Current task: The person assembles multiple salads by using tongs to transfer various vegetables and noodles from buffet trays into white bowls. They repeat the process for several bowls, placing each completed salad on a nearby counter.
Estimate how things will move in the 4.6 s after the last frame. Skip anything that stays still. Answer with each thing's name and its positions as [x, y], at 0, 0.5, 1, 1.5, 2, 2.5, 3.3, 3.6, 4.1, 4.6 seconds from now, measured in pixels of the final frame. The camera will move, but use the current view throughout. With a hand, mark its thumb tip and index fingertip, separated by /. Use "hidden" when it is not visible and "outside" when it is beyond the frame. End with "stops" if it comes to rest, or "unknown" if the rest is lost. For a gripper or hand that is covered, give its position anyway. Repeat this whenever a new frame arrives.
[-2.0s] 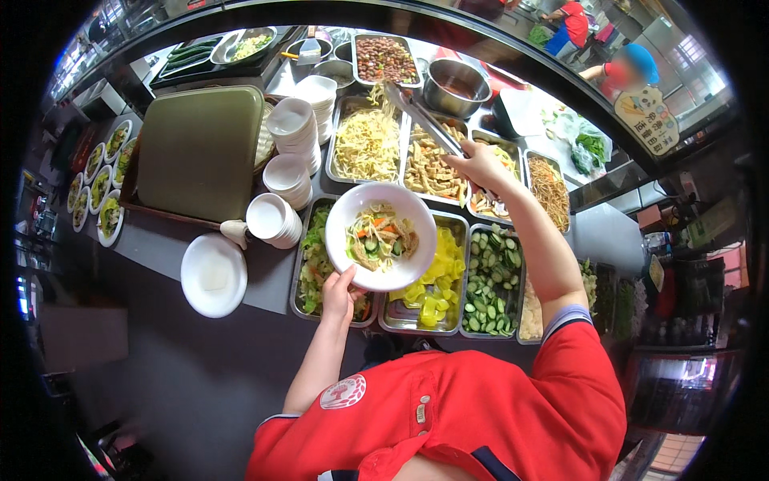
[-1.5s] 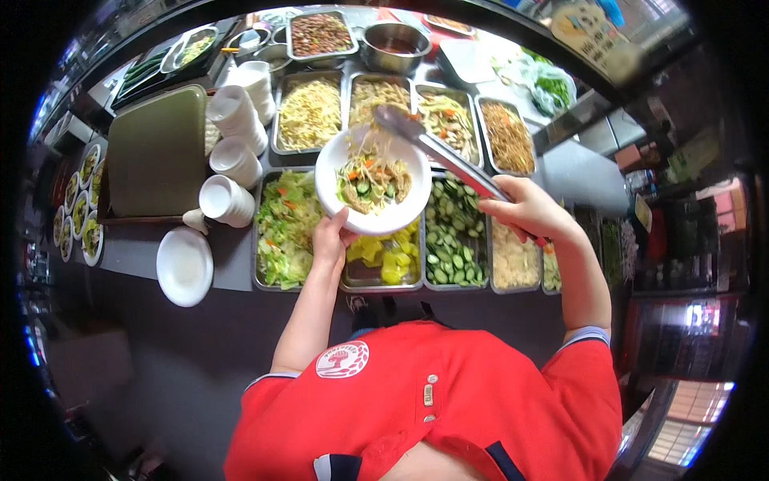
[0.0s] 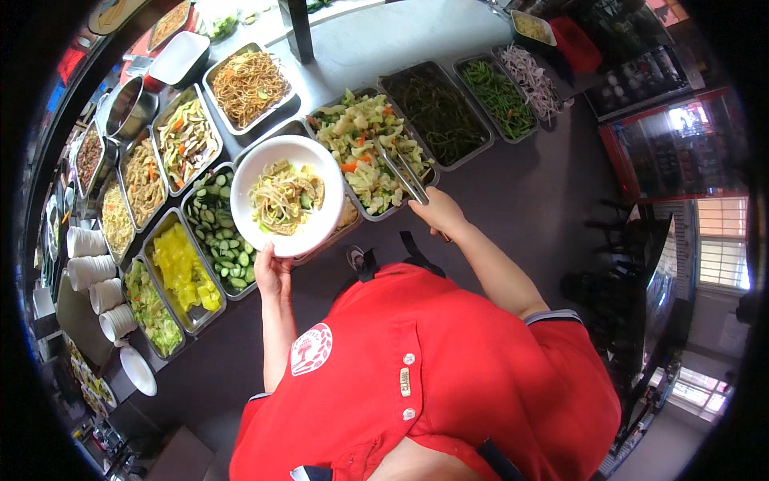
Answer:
white salad bowl: [287, 196] [312, 185] [342, 171] [334, 170] [327, 170] [292, 194] [306, 179] [316, 174] [291, 192] [208, 264]
metal tongs: [406, 177] [418, 156] [387, 147] [393, 153] [378, 168] [433, 168] [390, 163] [396, 150] [382, 168] [352, 215]
bunch of bean sprouts: [284, 196] [309, 185] hidden hidden hidden hidden hidden hidden hidden hidden
bunch of broccoli and cabbage: hidden [377, 118] [345, 141] [338, 146] [333, 152] [291, 170] [306, 154] [312, 147] [287, 163] [196, 241]
left hand: [266, 242]/[269, 232] [293, 227]/[296, 221] [324, 214]/[330, 206] [314, 215]/[318, 205] [309, 217]/[312, 210] [279, 244]/[280, 234] [289, 229]/[290, 222] [296, 221]/[298, 212] [274, 244]/[275, 231] [216, 313]/[216, 301]
right hand: [411, 204]/[424, 208] [433, 185]/[443, 190] [418, 178]/[427, 177] [432, 187]/[439, 163] [426, 192]/[430, 164] [448, 198]/[463, 193] [426, 195]/[434, 196] [438, 191]/[440, 182] [434, 193]/[439, 177] [393, 237]/[401, 205]

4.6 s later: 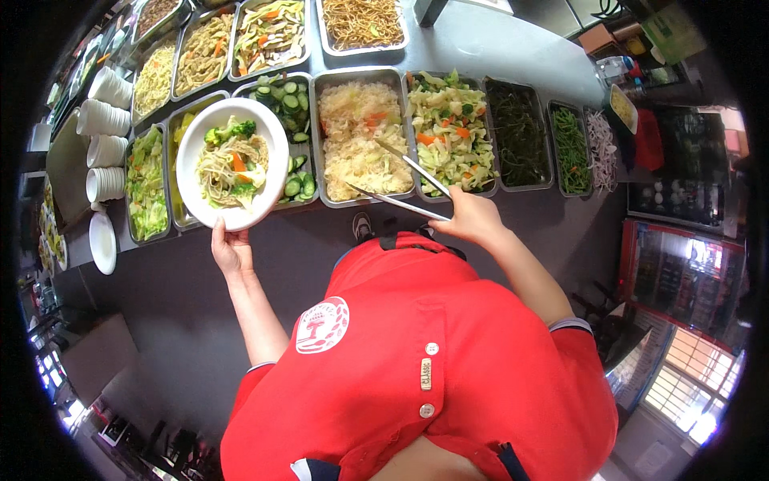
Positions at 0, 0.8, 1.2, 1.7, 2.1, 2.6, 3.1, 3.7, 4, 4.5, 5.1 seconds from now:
white salad bowl: [232, 164] [259, 160] [294, 151] [353, 129] [382, 124] [440, 140] [438, 135] [436, 141] [444, 138] [458, 137] [435, 144]
metal tongs: [405, 186] [410, 162] [410, 134] [427, 119] [476, 141] [585, 177] [544, 157] [547, 153] [578, 145] [549, 168] [570, 154]
bunch of broccoli and cabbage: [232, 135] [262, 131] [305, 125] [368, 103] [398, 98] hidden hidden hidden hidden hidden hidden
clump of pickled cabbage: hidden [363, 134] [345, 110] [361, 130] [387, 128] [440, 139] [439, 135] [445, 142] [454, 139] [470, 140] [445, 143]
left hand: [217, 217]/[221, 205] [236, 210]/[240, 198] [266, 195]/[270, 187] [315, 169]/[322, 162] [343, 164]/[346, 156] [418, 181]/[415, 172] [416, 182]/[417, 177] [411, 184]/[410, 179] [419, 173]/[417, 170] [430, 173]/[428, 170] [412, 181]/[409, 179]
right hand: [435, 226]/[454, 201] [434, 192]/[440, 187] [445, 179]/[450, 172] [463, 171]/[476, 151] [507, 182]/[519, 158] [585, 212]/[585, 207] [554, 192]/[561, 180] [560, 181]/[562, 183] [593, 181]/[593, 185] [563, 191]/[570, 184] [584, 180]/[584, 180]

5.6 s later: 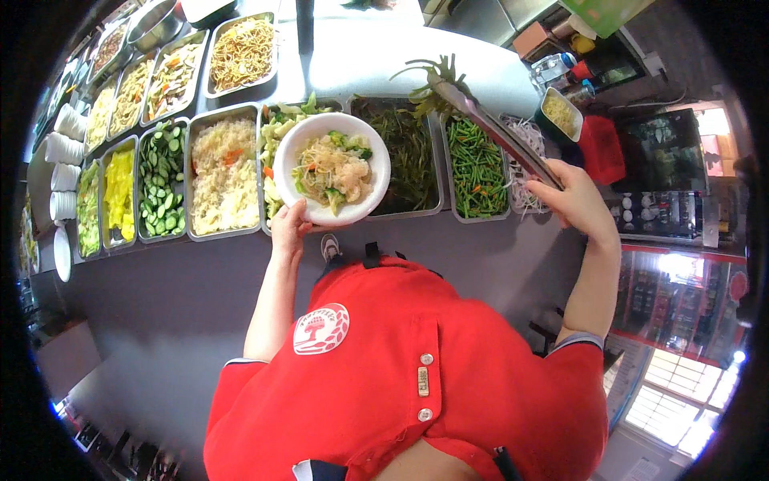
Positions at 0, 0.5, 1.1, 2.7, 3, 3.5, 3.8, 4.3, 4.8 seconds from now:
white salad bowl: [332, 170] [364, 152] [375, 146] [398, 154] [398, 150] [424, 152] [438, 148] [424, 145] [383, 147]
metal tongs: [502, 136] [459, 148] [451, 166] [522, 187] [539, 192] [565, 174] [505, 173] [493, 158] [502, 209]
clump of pickled cabbage: [348, 176] [384, 163] [392, 164] [407, 169] [408, 165] [437, 168] hidden hidden hidden
bunch of seaweed strips: [435, 87] [389, 105] [373, 133] [397, 142] [398, 136] [426, 139] [433, 133] hidden hidden
bunch of red onion slices: hidden hidden hidden [522, 161] [539, 158] [555, 135] [470, 131] [422, 132] [378, 132]
left hand: [300, 199]/[304, 199] [328, 178]/[333, 179] [333, 169]/[337, 174] [355, 170]/[357, 172] [357, 170]/[359, 171] [385, 165]/[389, 168] [400, 161]/[401, 166] [385, 161]/[388, 163] [341, 170]/[346, 167]
right hand: [531, 185]/[536, 188] [498, 198]/[505, 198] [480, 205]/[496, 191] [515, 207]/[521, 211] [533, 209]/[534, 219] [562, 210]/[564, 222] [518, 210]/[521, 217] [506, 203]/[519, 196] [501, 238]/[513, 244]

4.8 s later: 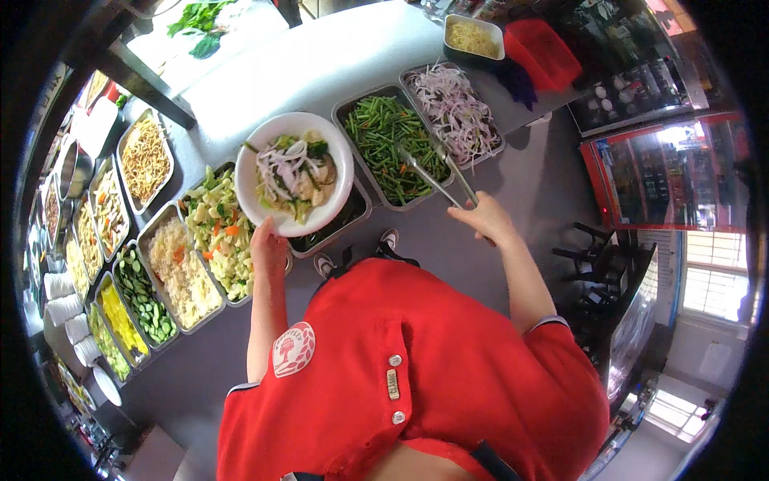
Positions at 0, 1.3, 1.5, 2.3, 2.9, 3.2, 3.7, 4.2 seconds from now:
white salad bowl: [294, 174] [296, 180] [303, 179] [322, 163] [305, 169] [295, 174] [303, 178] [298, 186]
metal tongs: [440, 177] [426, 169] [434, 162] [386, 158] [471, 168] [460, 160] [468, 152] [453, 146]
bunch of red onion slices: [282, 164] [286, 168] [293, 167] [304, 157] [281, 169] [270, 172] [278, 181] [272, 183]
bunch of green beans: hidden [402, 130] [402, 119] [326, 144] [311, 151] [297, 159] [311, 160] [303, 167]
left hand: [266, 219]/[272, 210] [267, 223]/[271, 218] [278, 221]/[281, 218] [292, 202]/[298, 201] [277, 212]/[281, 210] [269, 218]/[273, 214] [274, 222]/[278, 217] [273, 230]/[276, 225]
right hand: [449, 210]/[471, 206] [433, 200]/[442, 208] [442, 195]/[452, 204] [415, 200]/[433, 189] [495, 189]/[502, 178] [490, 178]/[494, 169] [499, 170]/[504, 161] [490, 163]/[497, 156]

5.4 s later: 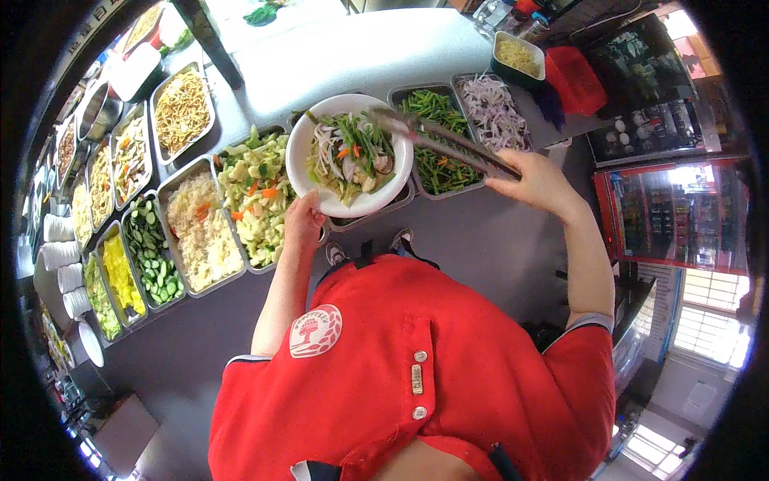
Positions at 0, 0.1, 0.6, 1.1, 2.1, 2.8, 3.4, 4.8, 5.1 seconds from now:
white salad bowl: [350, 156] [340, 159] [294, 187] [242, 276] [151, 342] [121, 323] [119, 304] [104, 276] [105, 268]
metal tongs: [447, 144] [440, 169] [362, 196] [214, 218] [97, 286] [138, 273] [113, 294] [91, 285] [65, 225]
bunch of red onion slices: [326, 147] [317, 150] [270, 179] [225, 283] [149, 350] [115, 332] [113, 307] hidden hidden
bunch of green beans: [358, 138] [350, 141] [304, 166] [236, 254] [142, 326] [114, 310] [115, 291] hidden hidden
bunch of yellow radish slices: hidden hidden hidden hidden hidden [127, 278] [102, 282] [99, 268] [99, 264]
left hand: [312, 190]/[317, 191] [306, 200]/[309, 196] [262, 232]/[268, 226] [232, 325]/[236, 317] [159, 377]/[161, 370] [125, 357]/[126, 351] [118, 330]/[120, 325] [108, 301]/[111, 299] [107, 300]/[109, 296]
right hand: [491, 185]/[496, 175] [487, 197]/[489, 180] [424, 192]/[422, 176] [252, 192]/[248, 173] [109, 280]/[106, 263] [151, 281]/[152, 269] [123, 327]/[129, 318] [103, 316]/[105, 305] [76, 254]/[83, 237]

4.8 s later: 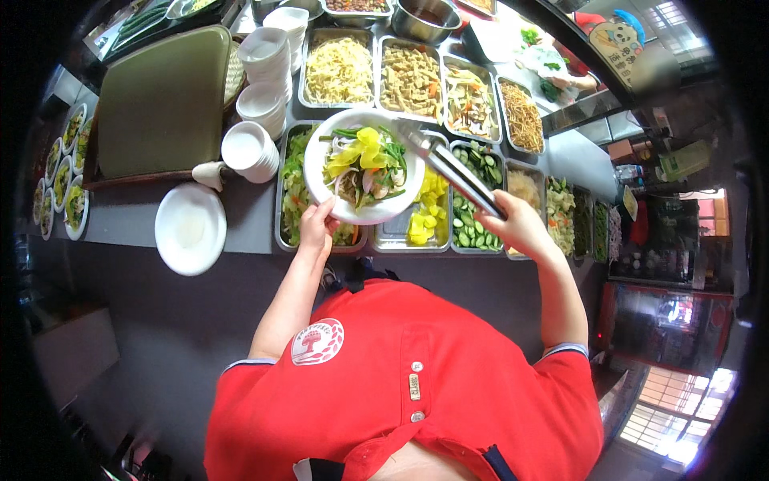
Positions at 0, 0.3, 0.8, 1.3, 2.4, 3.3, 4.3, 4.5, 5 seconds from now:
white salad bowl: [364, 166] [353, 156] [363, 164] [361, 145] [369, 108] [336, 172] [90, 310] [71, 299] [40, 270]
metal tongs: [454, 172] [444, 76] [374, 15] [374, 11] [411, 100] [406, 143] [74, 264] [63, 240] [38, 194]
bunch of yellow radish slices: [362, 150] [345, 145] [362, 155] [359, 135] [348, 102] [319, 155] [81, 312] [63, 303] [36, 275]
scoop of peanuts: hidden hidden hidden [361, 2] [366, 73] [308, 140] [76, 313] [60, 305] [34, 277]
left hand: [330, 196]/[333, 197] [319, 193]/[320, 190] [328, 196]/[331, 196] [325, 175]/[329, 176] [334, 132]/[336, 135] [292, 211]/[298, 208] [99, 346]/[101, 342] [80, 334]/[81, 331] [45, 294]/[46, 293]
right hand: [477, 220]/[490, 212] [469, 125]/[475, 123] [376, 30]/[385, 37] [372, 28]/[382, 36] [441, 138]/[456, 139] [441, 213]/[450, 204] [87, 282]/[99, 279] [72, 254]/[81, 251] [42, 207]/[45, 209]

